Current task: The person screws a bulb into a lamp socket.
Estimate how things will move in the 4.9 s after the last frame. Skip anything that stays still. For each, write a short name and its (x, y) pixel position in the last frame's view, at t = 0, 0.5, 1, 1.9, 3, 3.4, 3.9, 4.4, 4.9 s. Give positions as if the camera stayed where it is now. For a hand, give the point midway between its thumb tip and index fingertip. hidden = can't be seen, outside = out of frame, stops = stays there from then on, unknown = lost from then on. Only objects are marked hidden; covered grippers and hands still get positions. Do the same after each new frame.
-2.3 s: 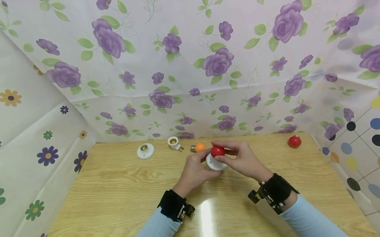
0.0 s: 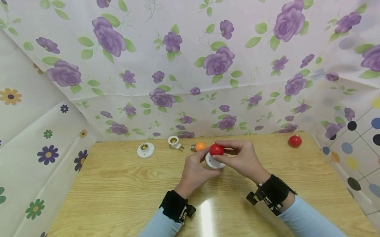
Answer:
red light bulb: (216, 150) (216, 150) (218, 151) (214, 149) (216, 149) (217, 151) (217, 150) (233, 138) (251, 134)
white round-base lamp socket: (215, 161) (215, 161) (216, 162) (214, 159) (216, 160) (217, 161) (217, 160) (230, 147) (248, 141)
left hand: (216, 158) (216, 158) (216, 159) (213, 157) (213, 159) (214, 159) (213, 157) (201, 148) (195, 150)
right hand: (213, 150) (213, 149) (214, 150) (220, 150) (215, 158) (216, 158) (216, 157) (229, 147) (245, 141)

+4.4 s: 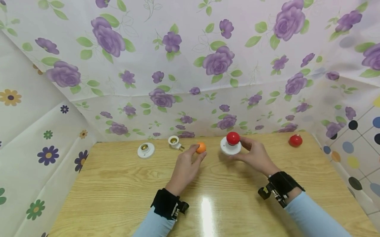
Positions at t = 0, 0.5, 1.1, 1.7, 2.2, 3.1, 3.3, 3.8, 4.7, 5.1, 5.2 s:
red light bulb: (233, 138) (251, 133) (259, 133) stops
white round-base lamp socket: (230, 147) (248, 141) (258, 141) stops
left hand: (201, 148) (195, 150) (193, 151) (194, 152) (195, 154) (182, 146) (177, 143) (174, 142) (175, 141) (177, 139) (178, 138)
right hand: (229, 147) (246, 141) (256, 141) (255, 141) (252, 144) (259, 141) (257, 144) (248, 150) (238, 156) stops

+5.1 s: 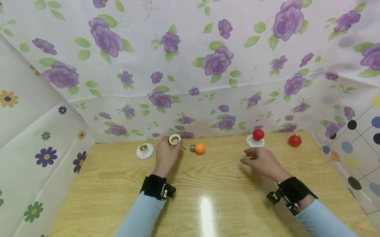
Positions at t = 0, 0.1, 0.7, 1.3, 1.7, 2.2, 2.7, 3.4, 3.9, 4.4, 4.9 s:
white plug-in lamp socket: (175, 140) (176, 139) (189, 147) (196, 153) (196, 154) (197, 154) (198, 155) (197, 156) (198, 155) (199, 156) (202, 157)
red light bulb: (294, 140) (294, 140) (294, 140) (294, 140) (294, 140) (294, 140) (294, 138) (295, 140) (291, 136) (281, 128) (256, 129)
left hand: (176, 140) (177, 139) (190, 146) (197, 153) (197, 153) (198, 155) (199, 155) (199, 155) (199, 155) (200, 156) (203, 158)
right hand: (239, 155) (240, 155) (245, 151) (261, 138) (286, 125) (291, 130) (287, 135) (288, 139) (284, 133) (271, 125) (250, 129)

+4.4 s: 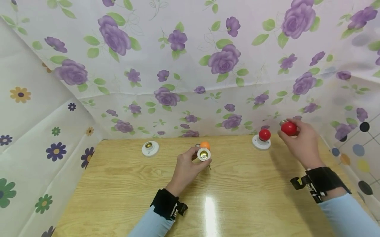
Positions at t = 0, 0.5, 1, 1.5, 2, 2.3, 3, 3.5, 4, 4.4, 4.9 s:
white plug-in lamp socket: (204, 155) (207, 156) (210, 157) (212, 157) (211, 159) (211, 159) stops
red light bulb: (289, 128) (263, 129) (238, 139) (222, 148) (216, 152) stops
left hand: (205, 155) (208, 157) (211, 158) (213, 158) stops
right hand: (278, 125) (256, 129) (232, 139) (218, 148) (213, 153) stops

